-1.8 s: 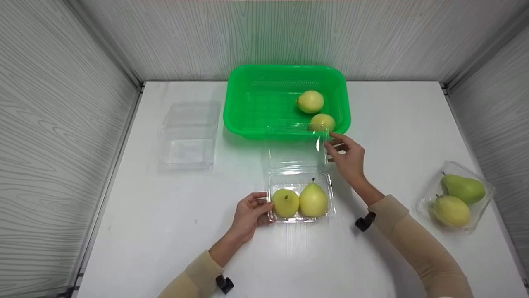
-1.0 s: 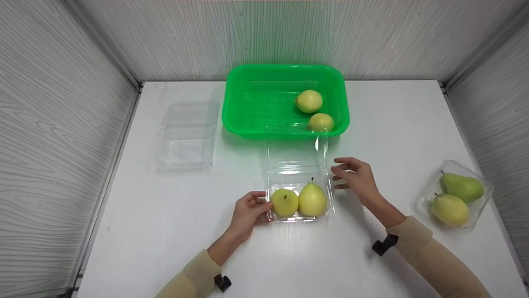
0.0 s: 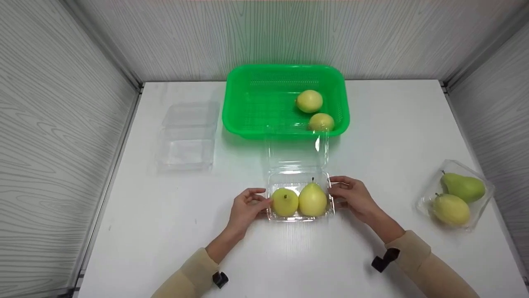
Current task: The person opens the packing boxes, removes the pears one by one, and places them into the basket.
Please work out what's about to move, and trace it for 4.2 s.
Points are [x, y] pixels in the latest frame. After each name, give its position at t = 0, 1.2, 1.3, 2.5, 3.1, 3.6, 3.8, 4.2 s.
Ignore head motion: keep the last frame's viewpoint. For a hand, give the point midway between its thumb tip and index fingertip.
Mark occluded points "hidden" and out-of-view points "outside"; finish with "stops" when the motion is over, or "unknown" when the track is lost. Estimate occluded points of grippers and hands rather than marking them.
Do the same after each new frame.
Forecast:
small round yellow-green pear: [284, 202] [284, 202] [284, 202] [286, 199] [284, 188] [274, 150] [265, 131] [256, 114]
left hand: [265, 191] [283, 194] [284, 196] [287, 199] [285, 187] [275, 151] [267, 131] [258, 112]

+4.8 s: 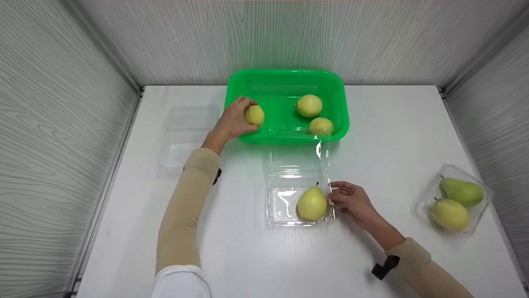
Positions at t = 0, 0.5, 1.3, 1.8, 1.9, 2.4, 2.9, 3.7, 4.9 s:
left hand: [255, 111] [257, 111] [262, 104] [283, 119] [287, 126] [301, 157] [309, 188] [312, 204] [312, 204]

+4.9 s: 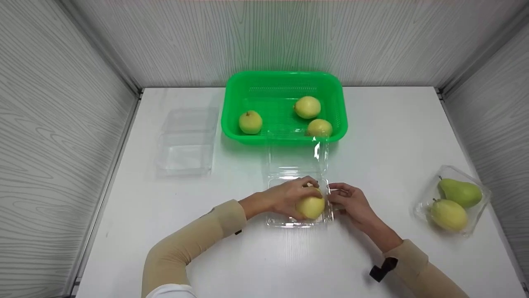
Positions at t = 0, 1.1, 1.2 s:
large yellow pear: [310, 204] [287, 149] [283, 141]
left hand: [311, 205] [288, 153] [284, 142]

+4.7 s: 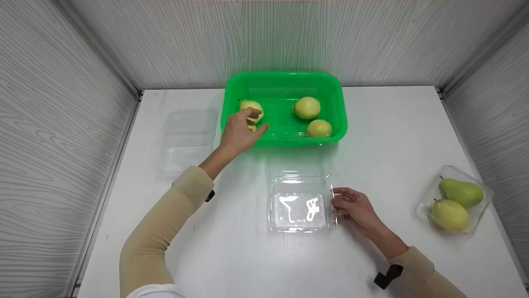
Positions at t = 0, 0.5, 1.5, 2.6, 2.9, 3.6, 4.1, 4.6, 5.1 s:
clear plastic clamshell box: [301, 186] [301, 186] [301, 185] [317, 183] [324, 182] [342, 179] [354, 176] [364, 173] [371, 172]
left hand: [261, 115] [263, 137] [270, 156] [283, 155] [291, 155] [308, 154] [320, 151] [329, 149] [337, 147]
right hand: [327, 193] [327, 193] [328, 193] [345, 190] [352, 188] [367, 186] [379, 182] [389, 180] [396, 177]

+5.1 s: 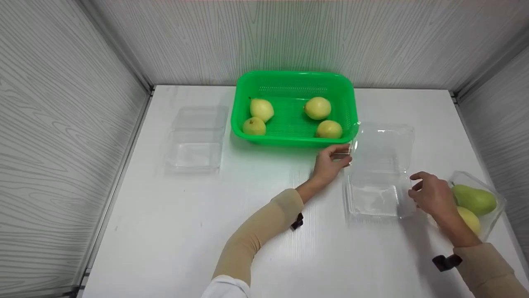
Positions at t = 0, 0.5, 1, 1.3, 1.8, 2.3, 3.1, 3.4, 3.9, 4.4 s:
clear plastic clamshell box: [380, 175] [384, 172] [384, 171] [383, 171] [384, 164] [384, 159] [384, 153] [385, 152] stops
left hand: [347, 148] [354, 147] [353, 148] [351, 150] [352, 166] [356, 174] [358, 170] [358, 169] [358, 167] [345, 156]
right hand: [406, 181] [412, 181] [412, 179] [413, 176] [414, 170] [413, 164] [382, 173] [377, 183] [376, 184] [377, 180]

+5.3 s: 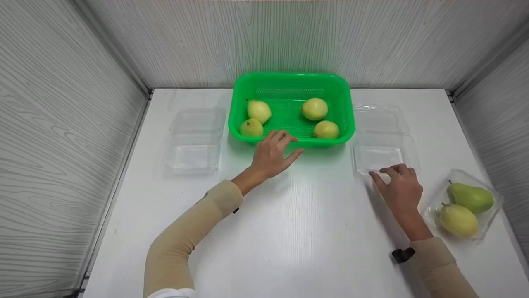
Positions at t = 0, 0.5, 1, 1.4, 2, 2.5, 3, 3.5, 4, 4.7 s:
clear plastic clamshell box: [384, 140] [383, 135] [382, 128] [380, 123] [380, 116] [380, 114] [385, 117] stops
left hand: [296, 143] [273, 138] [261, 136] stops
right hand: [372, 168] [372, 162] [369, 153] [367, 147] [365, 138] [366, 135] [381, 141] [412, 159] [436, 171] [451, 186]

